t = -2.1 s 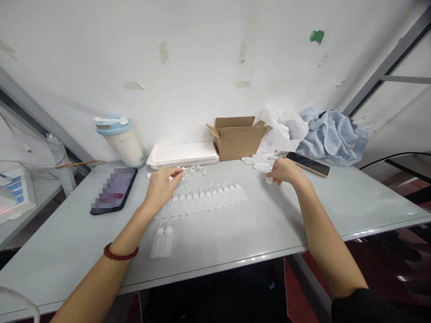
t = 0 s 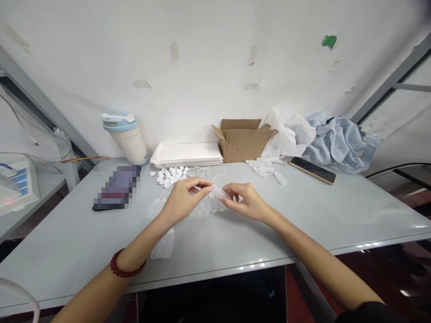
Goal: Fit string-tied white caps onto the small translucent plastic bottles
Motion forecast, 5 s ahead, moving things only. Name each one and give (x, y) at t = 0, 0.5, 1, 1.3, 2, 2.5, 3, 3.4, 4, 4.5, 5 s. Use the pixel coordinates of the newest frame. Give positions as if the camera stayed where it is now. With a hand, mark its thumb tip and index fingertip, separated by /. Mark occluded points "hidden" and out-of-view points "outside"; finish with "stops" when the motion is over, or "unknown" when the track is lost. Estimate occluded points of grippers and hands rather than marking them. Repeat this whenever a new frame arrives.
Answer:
small translucent plastic bottle: (222, 194) (222, 191) (222, 189) (221, 189) (221, 190) (220, 189) (219, 199) (199, 233) (180, 243) stops
white cap with string: (213, 187) (216, 187) (216, 187) (213, 185) (214, 186) (219, 181) (217, 188) (200, 218) (181, 228) stops
left hand: (213, 187)/(215, 188) (213, 190)/(222, 186) (213, 191)/(224, 186) (210, 186)/(216, 187) (214, 189)/(216, 191) (221, 199)/(224, 183) (220, 205)/(224, 186) (198, 242)/(207, 221) (177, 253)/(185, 233) (174, 254)/(184, 232) (190, 204)/(198, 199)
right hand: (222, 199)/(223, 199) (223, 196)/(220, 188) (223, 196)/(217, 180) (223, 195)/(218, 184) (222, 197)/(216, 185) (222, 190)/(221, 182) (220, 193)/(219, 189) (228, 185)/(228, 193) (227, 185)/(228, 194) (227, 186)/(228, 194) (231, 181)/(232, 189)

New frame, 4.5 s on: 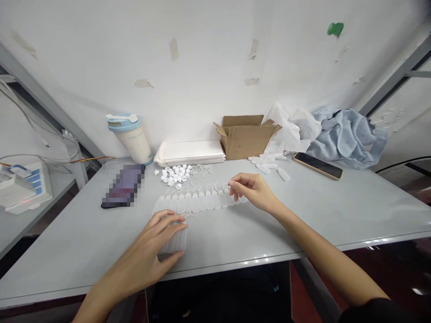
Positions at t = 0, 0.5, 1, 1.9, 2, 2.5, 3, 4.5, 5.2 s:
small translucent plastic bottle: hidden hidden hidden (258, 169) (258, 169) (258, 169) (259, 168) (222, 187) (223, 188)
white cap with string: hidden hidden hidden hidden hidden (186, 178) (179, 170) (210, 186) (214, 187)
left hand: (179, 249)/(188, 228) (193, 201)/(201, 196) (186, 176)/(190, 177) (186, 179)/(185, 183) (186, 178)/(186, 181) (182, 179)/(187, 179) (180, 169)/(184, 170) (215, 183)/(215, 187) (218, 188)/(218, 189)
right hand: (230, 183)/(231, 190) (233, 178)/(234, 186) (256, 164)/(254, 165) (260, 172)/(258, 167) (259, 172)/(258, 167) (259, 172)/(257, 168) (255, 171)/(253, 165) (226, 191)/(219, 185) (225, 192)/(220, 186)

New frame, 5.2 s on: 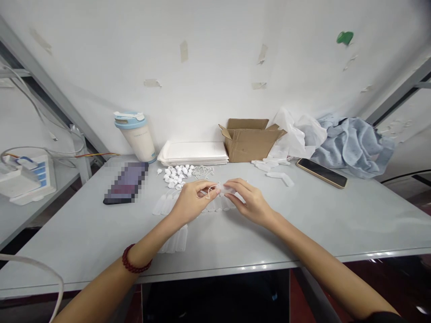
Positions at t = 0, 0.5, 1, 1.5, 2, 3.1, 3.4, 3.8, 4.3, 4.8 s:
small translucent plastic bottle: (226, 190) (224, 192) (226, 190) (224, 196) (221, 211) (193, 241) stops
white cap with string: (217, 188) (217, 190) (223, 183) (224, 184) (221, 200) (195, 226) stops
left hand: (220, 190)/(221, 190) (221, 192)/(222, 199) (219, 190)/(221, 187) (228, 205)/(230, 184) (224, 222)/(226, 202) (188, 248)/(197, 235) (186, 248)/(194, 236) (199, 220)/(195, 213) (189, 178)/(199, 175) (184, 183)/(199, 176)
right hand: (228, 194)/(223, 188) (228, 197)/(217, 187) (228, 189)/(220, 182) (227, 189)/(219, 185) (224, 202)/(218, 203) (228, 195)/(226, 201) (228, 195)/(227, 201) (230, 192)/(229, 198) (256, 169)/(253, 172) (264, 171)/(259, 165)

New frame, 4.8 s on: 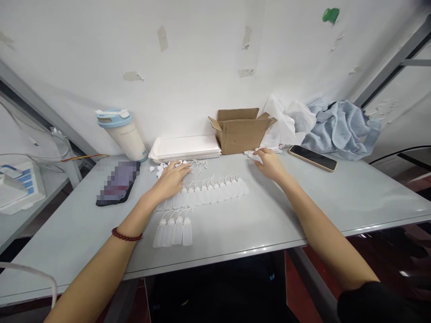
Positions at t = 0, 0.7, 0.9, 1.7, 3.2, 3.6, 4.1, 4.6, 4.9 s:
small translucent plastic bottle: (257, 159) (253, 160) (252, 162) (221, 181) (215, 186) (215, 184) (216, 193) (212, 222) (209, 231)
white cap with string: hidden (183, 166) (184, 166) (201, 173) (209, 182) (212, 179) (215, 183) (213, 209) (209, 217)
left hand: (178, 179)/(193, 171) (182, 167)/(188, 165) (186, 168)/(189, 166) (201, 174)/(204, 172) (212, 182)/(213, 188) (207, 182)/(204, 173) (218, 198)/(219, 184) (213, 234)/(218, 215) (209, 239)/(213, 225)
right hand: (256, 161)/(252, 156) (253, 163)/(249, 159) (252, 165)/(247, 159) (219, 185)/(214, 175) (217, 191)/(205, 178) (216, 188)/(210, 178) (215, 189)/(213, 184) (235, 171)/(232, 178) (234, 173)/(231, 180)

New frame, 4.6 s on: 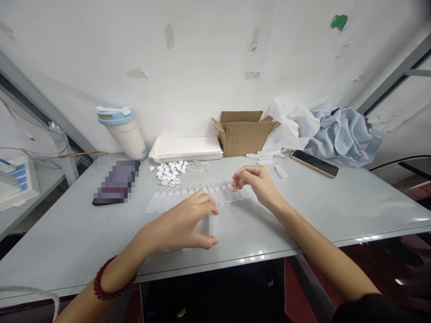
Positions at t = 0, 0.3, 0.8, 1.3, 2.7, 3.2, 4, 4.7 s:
small translucent plastic bottle: (213, 226) (209, 235) (202, 237) (196, 235) stops
white cap with string: (213, 213) (210, 221) (203, 222) (197, 222) stops
white cap with string: hidden hidden hidden hidden hidden hidden (206, 163) (190, 168)
left hand: (213, 239)/(219, 220) (209, 244)/(213, 229) (200, 244)/(202, 234) (198, 246)/(199, 230) (196, 230)/(192, 222) (188, 175)/(190, 181) (206, 165)/(207, 167) (196, 168)/(192, 167)
right hand: (237, 175)/(235, 181) (236, 176)/(233, 183) (236, 177)/(233, 184) (236, 177)/(233, 184) (237, 176)/(233, 182) (257, 158)/(253, 161) (270, 165)/(263, 159) (261, 164)/(253, 156)

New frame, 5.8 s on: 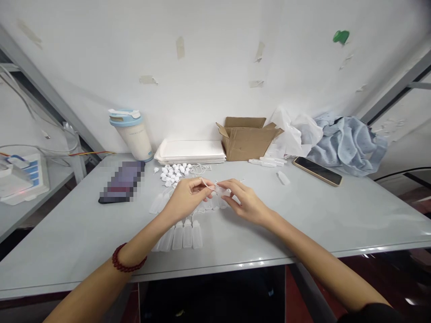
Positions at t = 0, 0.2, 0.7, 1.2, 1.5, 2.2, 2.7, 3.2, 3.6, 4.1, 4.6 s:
small translucent plastic bottle: (222, 190) (222, 192) (223, 192) (223, 193) (222, 194) (222, 191) (222, 205) (212, 238) (207, 237) stops
white cap with string: (213, 188) (214, 189) (216, 188) (216, 188) (215, 189) (218, 185) (220, 193) (212, 226) (208, 224) (206, 224) (205, 223)
left hand: (215, 188)/(216, 190) (214, 188)/(217, 189) (218, 188)/(218, 189) (220, 191)/(221, 189) (220, 193)/(223, 192) (212, 184)/(210, 178) (221, 214)/(226, 196) (213, 250)/(214, 236) (207, 247)/(206, 235) (205, 247)/(206, 233) (208, 228)/(205, 217)
right hand: (226, 196)/(216, 186) (225, 198)/(215, 187) (224, 198)/(217, 188) (224, 199)/(216, 186) (222, 201)/(216, 189) (222, 193)/(223, 188) (221, 192)/(225, 197) (225, 185)/(229, 198) (224, 187)/(229, 200) (224, 187)/(229, 200) (228, 183)/(231, 195)

